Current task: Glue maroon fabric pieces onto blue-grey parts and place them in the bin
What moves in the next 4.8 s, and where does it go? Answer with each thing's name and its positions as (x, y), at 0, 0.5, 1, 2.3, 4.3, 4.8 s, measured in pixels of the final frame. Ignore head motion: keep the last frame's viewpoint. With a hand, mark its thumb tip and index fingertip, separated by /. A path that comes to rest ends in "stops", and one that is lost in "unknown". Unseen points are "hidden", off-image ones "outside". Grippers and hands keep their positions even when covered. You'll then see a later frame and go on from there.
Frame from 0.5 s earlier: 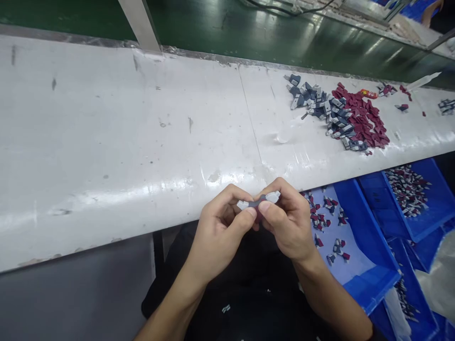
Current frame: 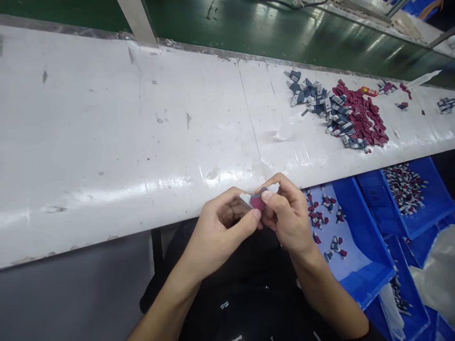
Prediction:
blue-grey part with white tips and maroon fabric piece: (259, 199) (252, 200) (257, 203) (276, 202) (342, 210) hidden
left hand: (262, 209)/(261, 211) (257, 205)/(257, 221) (263, 211)/(260, 216) (280, 210)/(276, 222) unknown
right hand: (260, 189)/(262, 201) (258, 185)/(259, 206) (268, 180)/(262, 208) (278, 192)/(276, 203) (339, 197)/(343, 200) (349, 188)/(354, 189)

